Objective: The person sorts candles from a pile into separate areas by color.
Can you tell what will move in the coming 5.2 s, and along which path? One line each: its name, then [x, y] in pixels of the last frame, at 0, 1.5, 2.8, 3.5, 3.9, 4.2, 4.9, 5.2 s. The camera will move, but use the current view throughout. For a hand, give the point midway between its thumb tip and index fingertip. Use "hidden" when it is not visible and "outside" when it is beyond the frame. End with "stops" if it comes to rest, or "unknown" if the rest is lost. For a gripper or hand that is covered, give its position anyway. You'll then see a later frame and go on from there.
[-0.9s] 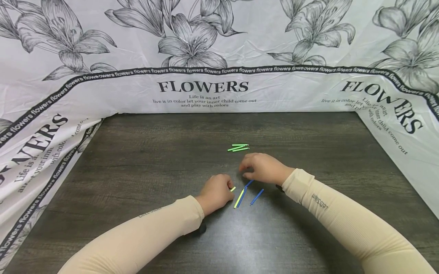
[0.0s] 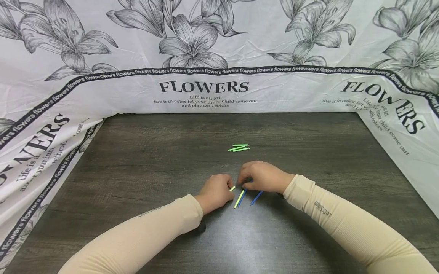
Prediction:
yellow candle: [231, 190] [230, 188] [207, 173] [201, 171] stops
left hand: [229, 194] [227, 193] [206, 171] [201, 169] [198, 167] stops
right hand: [240, 186] [237, 195] stops

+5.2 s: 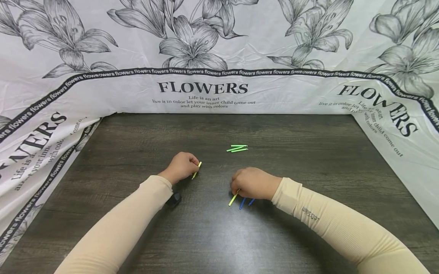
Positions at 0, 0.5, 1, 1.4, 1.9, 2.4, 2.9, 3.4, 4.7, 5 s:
yellow candle: [234, 198] [234, 198] [233, 197] [231, 194] [224, 184] [214, 175] [207, 170] [203, 169] [199, 171] [199, 171]
right hand: [236, 195] [236, 196] [237, 195] [237, 193] [228, 183] [219, 175] [209, 168] [206, 168] [202, 169] [201, 169]

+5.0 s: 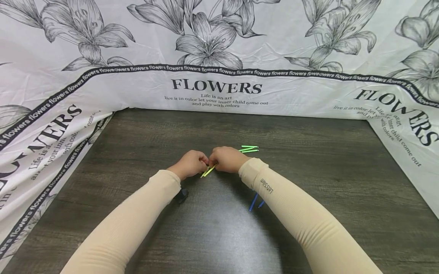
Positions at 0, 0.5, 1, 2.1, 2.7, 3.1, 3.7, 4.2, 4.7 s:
blue candle: [262, 204] [262, 204] [262, 204] [262, 204] [262, 204] [262, 204] [262, 204] [269, 199] [269, 198]
left hand: [204, 167] [206, 167] [206, 164] [218, 164] [231, 171] [241, 175] [253, 178] [258, 179] [260, 180]
right hand: [212, 169] [213, 168] [215, 165] [236, 167] [250, 173] [257, 182] [266, 194] [267, 198] [268, 199]

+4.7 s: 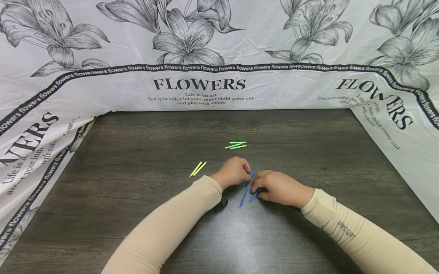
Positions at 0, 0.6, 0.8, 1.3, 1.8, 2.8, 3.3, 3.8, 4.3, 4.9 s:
blue candle: [255, 195] [255, 196] [255, 196] [255, 198] [256, 198] [268, 183] [275, 174] [281, 169] stops
right hand: [256, 196] [256, 195] [256, 195] [257, 196] [258, 198] [270, 186] [278, 178] [283, 172] [285, 170] [286, 170]

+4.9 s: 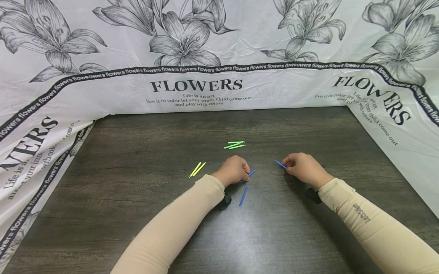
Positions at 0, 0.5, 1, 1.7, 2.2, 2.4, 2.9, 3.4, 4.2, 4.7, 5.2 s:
blue candle: [250, 176] [250, 176] [250, 176] [250, 176] [251, 176] [252, 176] [252, 176] [254, 175] [254, 170] [260, 165] [268, 163]
left hand: [247, 179] [247, 179] [247, 179] [247, 179] [247, 180] [247, 180] [247, 181] [248, 179] [250, 173] [256, 167] [262, 165]

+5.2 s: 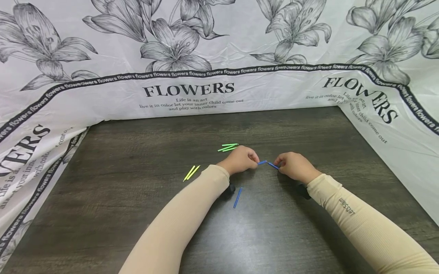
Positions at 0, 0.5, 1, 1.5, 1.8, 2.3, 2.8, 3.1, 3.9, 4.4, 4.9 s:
blue candle: [260, 164] [263, 164] [266, 166] [269, 167] stops
left hand: [255, 166] [258, 166] [262, 168] [264, 168] [265, 169] [267, 169] [268, 169] [269, 169] [269, 167] [265, 158] [253, 148]

